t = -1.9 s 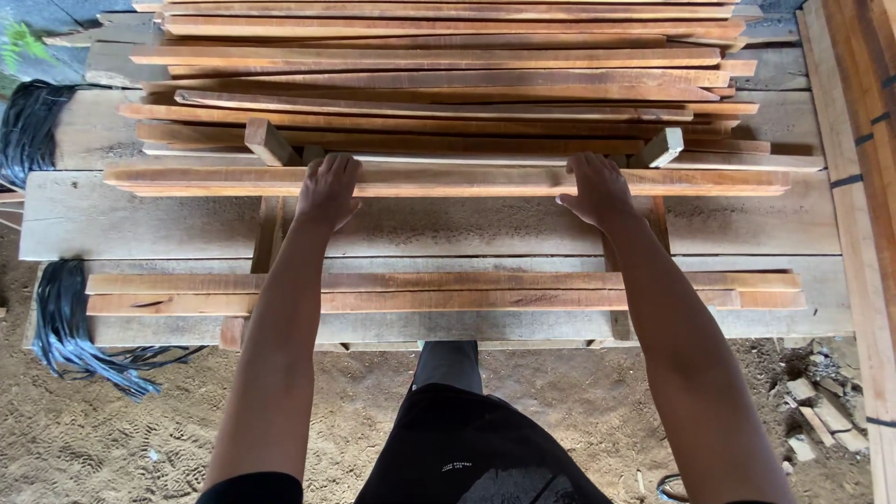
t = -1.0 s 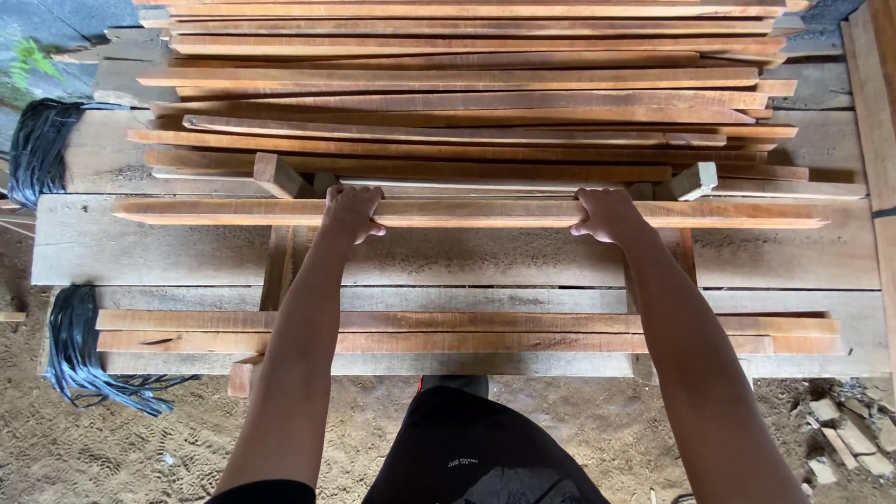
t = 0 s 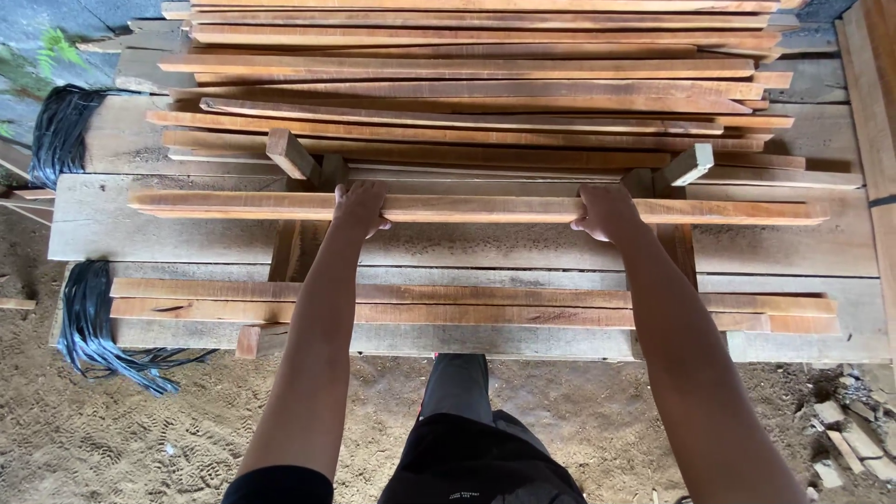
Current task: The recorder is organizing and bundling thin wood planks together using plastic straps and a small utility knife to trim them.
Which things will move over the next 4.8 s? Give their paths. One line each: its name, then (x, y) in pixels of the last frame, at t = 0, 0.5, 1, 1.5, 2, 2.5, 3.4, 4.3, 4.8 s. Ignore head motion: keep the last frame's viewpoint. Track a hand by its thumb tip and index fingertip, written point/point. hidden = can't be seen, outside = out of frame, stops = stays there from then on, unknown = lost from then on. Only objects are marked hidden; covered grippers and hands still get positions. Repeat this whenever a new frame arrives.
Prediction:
long reddish wood planks: (476, 209) (476, 237) (475, 262) (478, 279) (474, 277) (479, 282) (472, 280) (473, 272) (464, 265)
left hand: (387, 226)/(381, 197) (416, 233)/(383, 232) (406, 257)/(378, 252) (406, 279)/(377, 274) (390, 270)/(372, 278) (399, 273)/(387, 275) (380, 265)/(370, 273) (342, 260)/(337, 266) (339, 257)/(334, 263)
right hand: (575, 226)/(584, 203) (548, 244)/(585, 232) (564, 256)/(586, 261) (568, 277)/(588, 279) (570, 279)/(585, 283) (564, 288)/(573, 297) (573, 282)/(595, 298) (617, 268)/(635, 283) (606, 265)/(625, 279)

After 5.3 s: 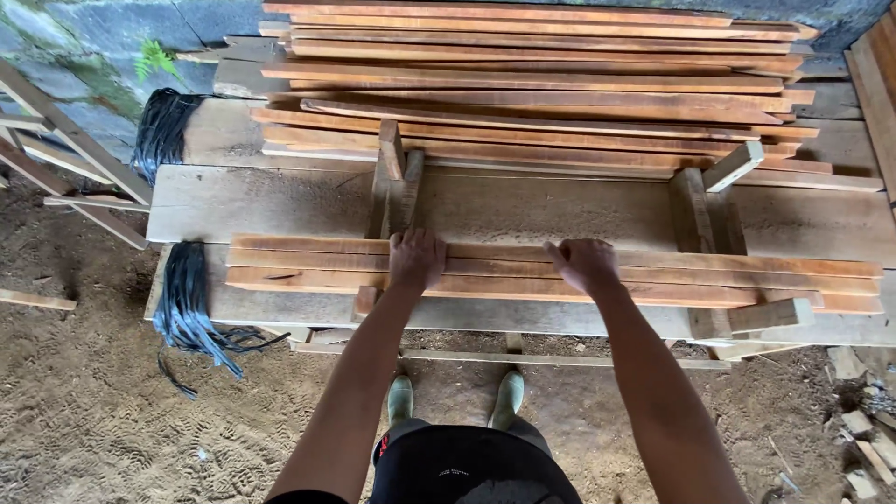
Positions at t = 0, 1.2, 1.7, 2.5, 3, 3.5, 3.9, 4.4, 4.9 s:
long reddish wood planks: (543, 255) (565, 241) stops
left hand: (440, 238)/(433, 243) (294, 248)/(312, 218) (225, 220)/(242, 202) (234, 231)/(248, 222) (289, 260)/(274, 233) (331, 290)/(289, 239) (326, 300)/(286, 232) (303, 285)/(287, 234) (221, 269)/(226, 270)
right hand: (546, 250)/(564, 264) (448, 243)/(468, 244) (448, 238)/(469, 241) (453, 241)/(468, 239) (449, 251)/(474, 231) (445, 256)/(469, 227) (434, 249)/(469, 228) (329, 245)/(363, 231) (339, 248)/(365, 234)

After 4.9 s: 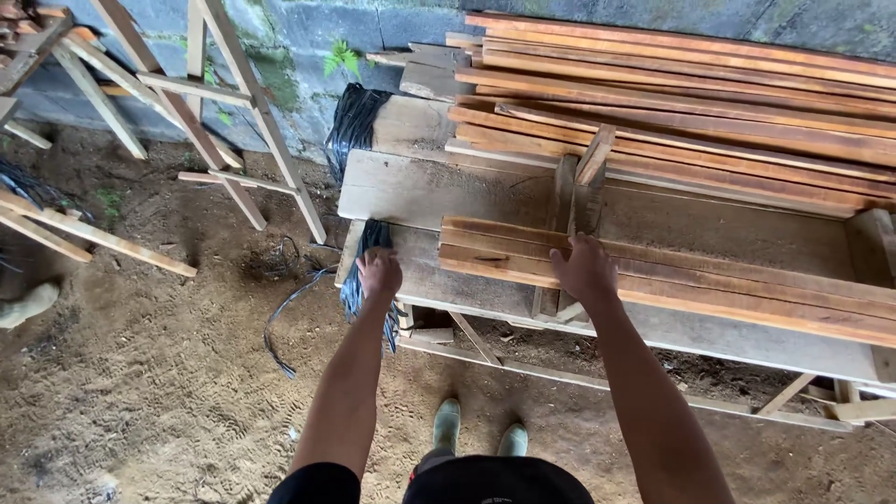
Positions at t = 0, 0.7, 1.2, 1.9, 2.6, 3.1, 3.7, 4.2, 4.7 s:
black plastic strap: hidden (418, 293) (436, 322) (595, 258) (635, 276) (627, 255) (662, 220) (705, 220) (700, 216)
left hand: (395, 255)/(393, 256) (411, 246)/(416, 240) (443, 257)/(450, 250) (562, 305)/(573, 297) (616, 270)/(629, 266) (563, 233)/(573, 232) (603, 197)/(610, 197) (676, 210)/(681, 211) (644, 205)/(650, 204)
right hand: (555, 249)/(572, 240) (563, 247)/(579, 241) (566, 244)/(577, 248) (606, 256)/(588, 269) (718, 321)/(707, 320) (790, 304)/(784, 302) (790, 247)/(808, 232) (717, 225)/(712, 222) (770, 235)/(765, 230)

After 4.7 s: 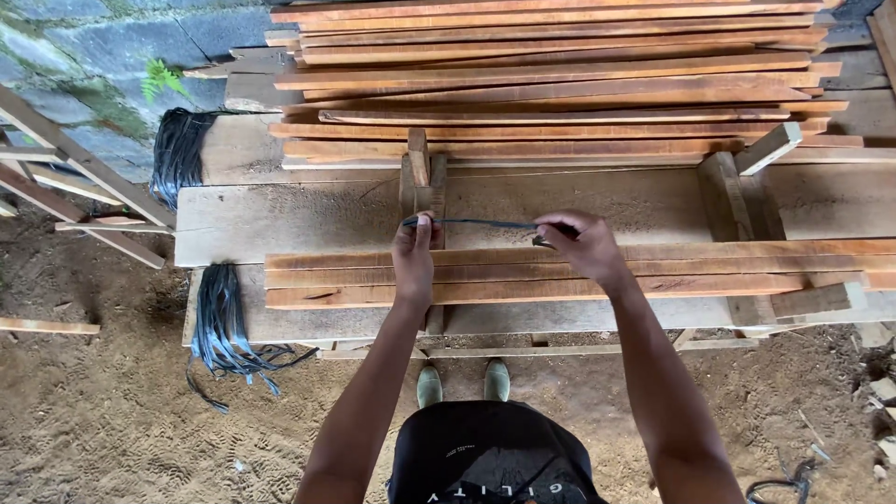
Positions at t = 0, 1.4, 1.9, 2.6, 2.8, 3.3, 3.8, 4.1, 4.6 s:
black plastic strap: (476, 221) (502, 249) (492, 316) (495, 286) (481, 300) (464, 292) (461, 290) (461, 291) (455, 283)
left hand: (422, 219)/(432, 215) (488, 322)/(475, 304) (486, 331)/(489, 328) (474, 322)/(484, 328) (468, 302)/(478, 306) (435, 223)/(449, 228) (443, 229)/(449, 221) (451, 233)/(453, 226) (450, 230)/(451, 218)
right hand: (540, 230)/(534, 226) (502, 248)/(502, 246) (497, 256)/(502, 252) (518, 272)/(510, 270) (513, 263)/(498, 252) (477, 232)/(478, 233) (477, 227)/(475, 228) (475, 227)/(476, 228) (466, 230)/(465, 224)

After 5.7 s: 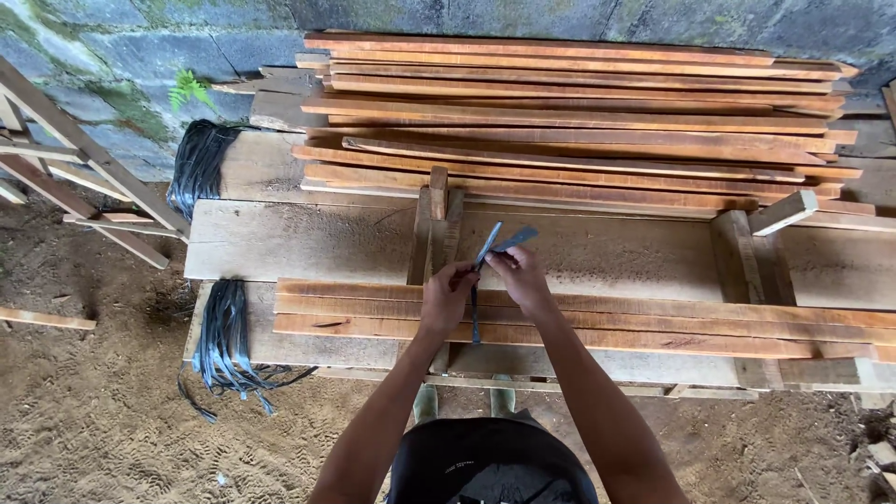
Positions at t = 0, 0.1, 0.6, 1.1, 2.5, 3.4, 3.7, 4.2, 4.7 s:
left hand: (472, 274)/(476, 269) (476, 271)/(482, 265) (476, 278)/(476, 270) (476, 278)/(479, 272) (482, 280)/(487, 304) (474, 275)/(478, 287) (469, 275)/(470, 286) (459, 268)/(458, 265) (474, 278)/(474, 270)
right hand: (488, 257)/(486, 248) (487, 261)/(484, 254) (487, 263)/(495, 252) (488, 279)/(488, 272) (496, 286)/(492, 287) (488, 289)/(486, 279) (491, 283)/(492, 273) (501, 259)/(498, 264) (490, 275)/(491, 270)

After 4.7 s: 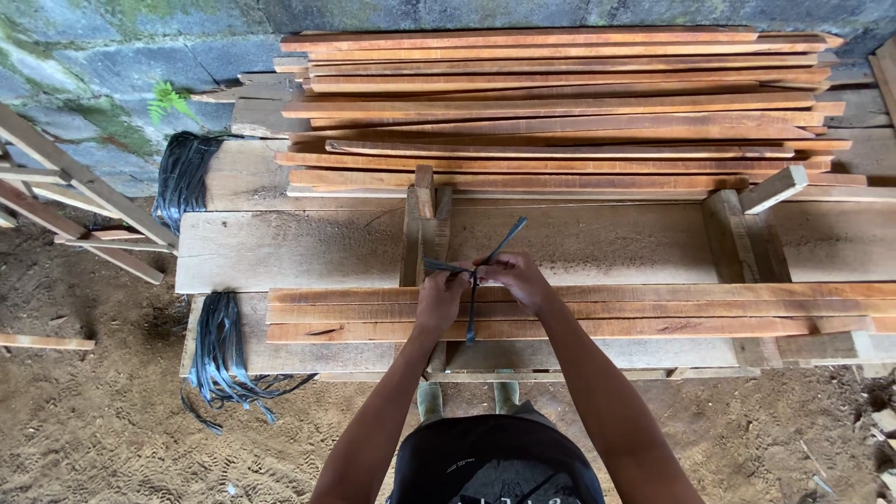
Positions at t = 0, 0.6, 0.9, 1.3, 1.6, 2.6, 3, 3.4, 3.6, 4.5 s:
left hand: (463, 274)/(463, 265) (451, 273)/(462, 271) (450, 277)/(456, 275) (452, 286)/(458, 286) (444, 283)/(451, 289) (458, 299)/(466, 313) (460, 303)/(466, 315) (458, 300)/(469, 311) (451, 297)/(469, 308) (458, 288)/(466, 307)
right hand: (478, 270)/(479, 265) (474, 264)/(475, 266) (476, 260)/(477, 264) (477, 262)/(482, 264) (461, 264)/(468, 265) (475, 261)/(481, 259) (476, 257)/(484, 256) (479, 246)/(470, 252) (471, 243)/(463, 255) (476, 220)/(479, 232)

